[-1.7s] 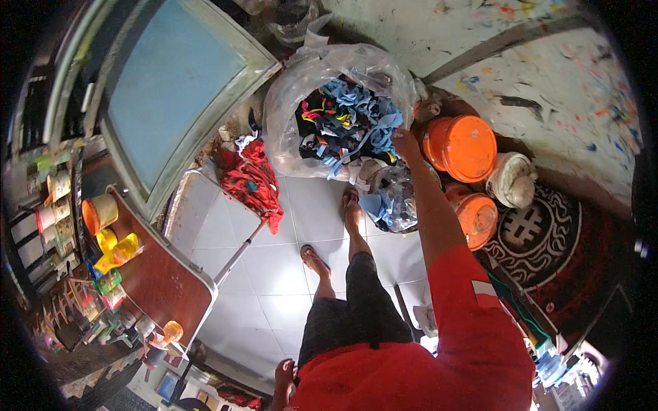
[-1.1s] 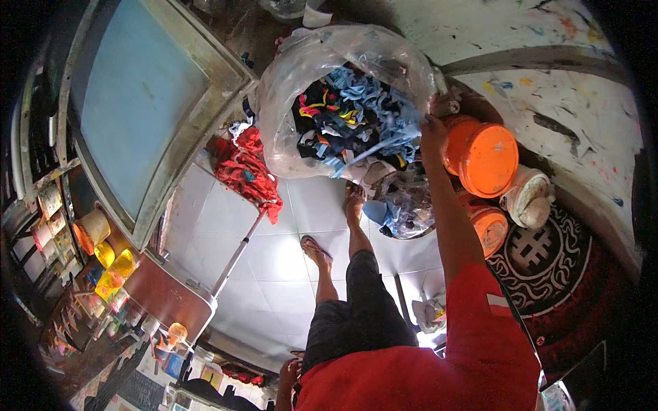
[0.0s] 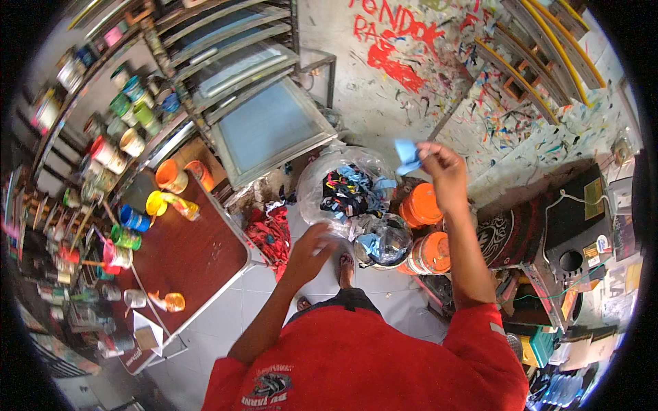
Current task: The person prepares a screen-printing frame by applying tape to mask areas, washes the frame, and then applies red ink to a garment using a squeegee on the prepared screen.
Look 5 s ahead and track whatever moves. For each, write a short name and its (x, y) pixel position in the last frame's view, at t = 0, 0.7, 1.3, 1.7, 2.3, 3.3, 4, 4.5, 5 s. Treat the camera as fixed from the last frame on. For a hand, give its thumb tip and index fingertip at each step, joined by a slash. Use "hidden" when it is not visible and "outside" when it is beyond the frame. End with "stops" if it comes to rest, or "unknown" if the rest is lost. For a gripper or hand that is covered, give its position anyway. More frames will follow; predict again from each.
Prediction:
light blue cloth strip: (408, 155) (343, 259) (325, 273) (314, 291) (305, 287) (350, 303) (354, 293) (350, 257) (374, 230)
orange spray bottle: (171, 302) (171, 302) (171, 302) (171, 302) (171, 302) (172, 299) (179, 308) (287, 308) (343, 272)
left hand: (331, 246)/(326, 228) (335, 273)/(333, 261) (316, 280)/(324, 278) (312, 294)/(308, 292) (295, 287)/(299, 288) (169, 298)/(168, 297) (172, 302)/(163, 293) (286, 282)/(288, 257) (372, 253)/(369, 239)
right hand: (424, 154)/(418, 146) (346, 266)/(347, 250) (331, 276)/(333, 274) (318, 292)/(316, 286) (306, 285)/(307, 281) (352, 296)/(350, 293) (354, 296)/(352, 287) (349, 258)/(349, 248) (379, 234)/(376, 222)

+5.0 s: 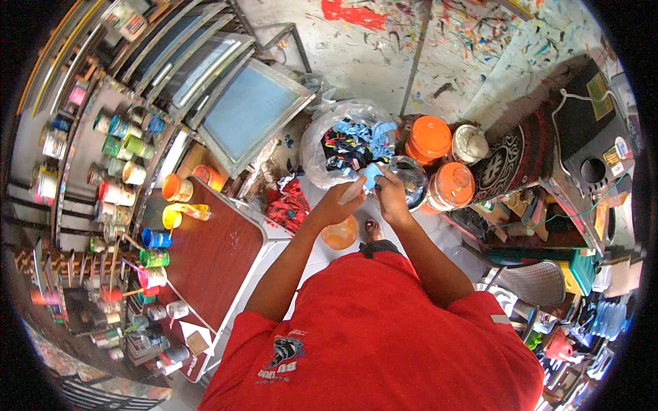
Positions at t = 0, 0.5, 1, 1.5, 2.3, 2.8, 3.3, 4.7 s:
light blue cloth strip: (371, 176) (396, 159) (400, 153) (391, 159) (384, 249) (409, 294) (395, 373) outside
orange spray bottle: (341, 224) (368, 192) (372, 188) (365, 196) (223, 267) (218, 267) (218, 264) hidden
left hand: (367, 198)/(364, 185) (391, 174)/(389, 164) (395, 169)/(393, 159) (390, 179)/(385, 161) (218, 256)/(206, 255) (220, 263)/(204, 259) (280, 289)/(264, 281) outside
right hand: (377, 178)/(371, 167) (405, 156)/(397, 150) (409, 147)/(401, 145) (401, 156)/(394, 151) (386, 247)/(386, 244) (407, 293)/(408, 289) (396, 374)/(399, 370) outside

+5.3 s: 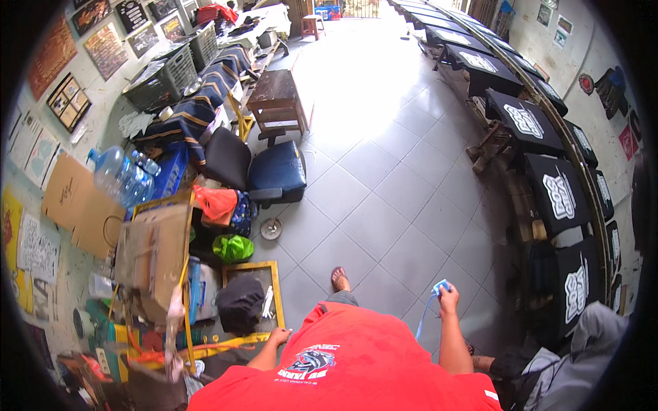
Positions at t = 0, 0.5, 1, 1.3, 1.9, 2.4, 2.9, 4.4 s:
light blue cloth strip: (440, 288) (431, 269) (431, 130) (418, 137) (405, 90) (399, 75) (374, 63) (345, 42)
red screen-printing frame: (303, 87) (303, 87) (303, 87) (303, 87) (295, 92) (304, 94) (316, 62) (323, 35)
left hand: (289, 326)/(285, 332) (305, 158)/(301, 161) (297, 116)/(290, 118) (288, 79)/(280, 80) (290, 74)/(280, 74) (305, 72)/(299, 75) (310, 32)/(310, 36) (331, 7)/(332, 11)
right hand: (439, 288)/(440, 284) (426, 266)/(429, 263) (431, 129)/(431, 129) (416, 136)/(418, 135) (404, 89)/(405, 91) (398, 74)/(399, 76) (373, 61)/(373, 63) (344, 42)/(343, 41)

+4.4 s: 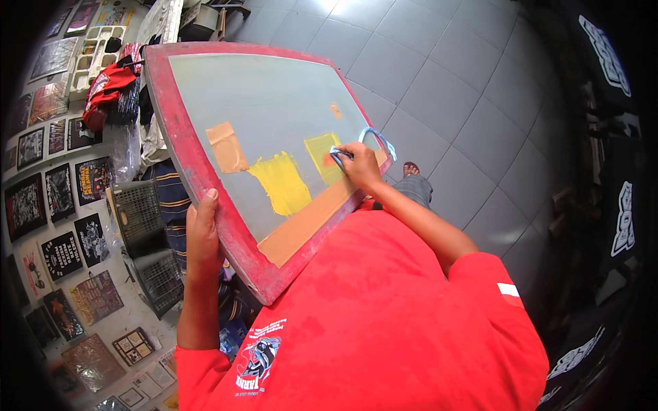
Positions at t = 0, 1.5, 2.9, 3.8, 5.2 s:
light blue cloth strip: (339, 154) (327, 147) (351, 156) (340, 135) (373, 142)
left hand: (208, 190)/(226, 189) (211, 199)/(226, 192) (211, 207)/(222, 197) (212, 206)/(224, 195) (210, 212)/(221, 200)
right hand: (334, 157)/(332, 150) (332, 157)/(327, 145) (358, 156)/(352, 147) (340, 140)/(339, 135) (378, 140)/(370, 136)

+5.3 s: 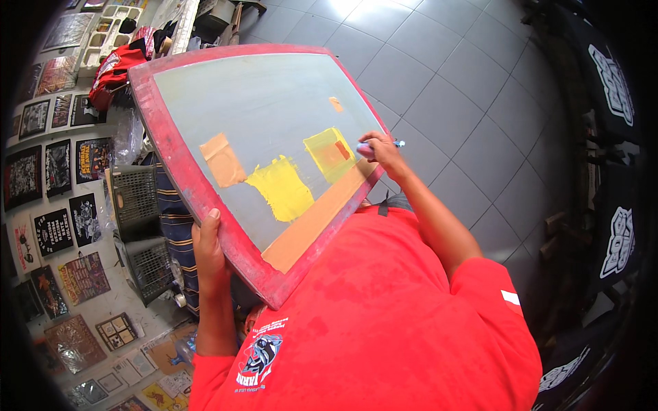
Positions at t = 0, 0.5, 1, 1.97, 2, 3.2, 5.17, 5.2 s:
light blue cloth strip: (366, 150) (349, 146) (343, 146) (430, 141) (438, 141) (352, 23) outside outside
red screen-printing frame: (263, 141) (260, 141) (257, 142) (268, 152) (268, 153) (222, 118) (215, 36) (213, 34)
small piece of brown tape: (342, 150) (336, 149) (332, 148) (425, 129) (430, 127) outside outside outside
left hand: (210, 210)/(223, 198) (214, 215)/(221, 201) (214, 217)/(220, 202) (212, 214)/(224, 206) (213, 214)/(226, 206) (222, 173)/(224, 169) (210, 37)/(212, 46) (208, 33)/(211, 43)
right hand: (369, 143)/(361, 140) (342, 146)/(340, 145) (337, 146)/(338, 144) (434, 128)/(432, 131) (442, 126)/(440, 130) (346, 11)/(349, 5) outside outside

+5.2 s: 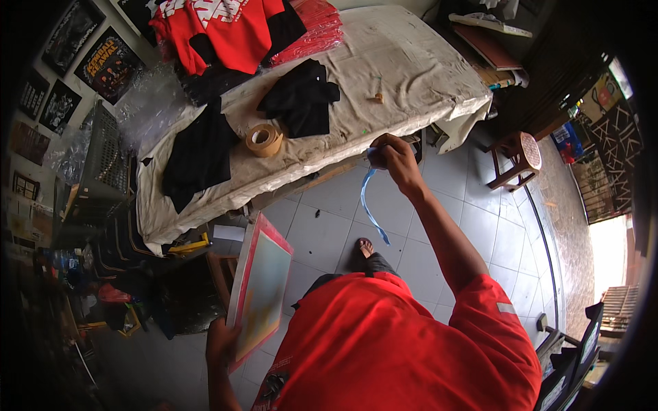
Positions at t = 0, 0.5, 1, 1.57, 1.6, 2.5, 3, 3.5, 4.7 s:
light blue cloth strip: (371, 157) (414, 199) (460, 249) (501, 346) (503, 348) outside outside outside (391, 318)
red screen-printing frame: (261, 290) (279, 288) (291, 284) (295, 298) (298, 297) (312, 294) (311, 278) (316, 269) (366, 313)
small piece of brown tape: (378, 98) (384, 96) (451, 173) (532, 359) (535, 361) hidden hidden hidden (396, 315)
left hand: (240, 324)/(234, 319) (247, 325)/(241, 329) (251, 324)/(247, 328) (255, 323)/(246, 317) (255, 323)/(246, 316) (270, 321)/(263, 312) (265, 313)/(260, 305) (269, 313)/(266, 306) (299, 375)/(293, 353)
right hand: (381, 147)/(374, 149) (381, 97)/(386, 98) (478, 230)/(470, 227) (524, 340)/(524, 335) (527, 343)/(527, 338) unknown

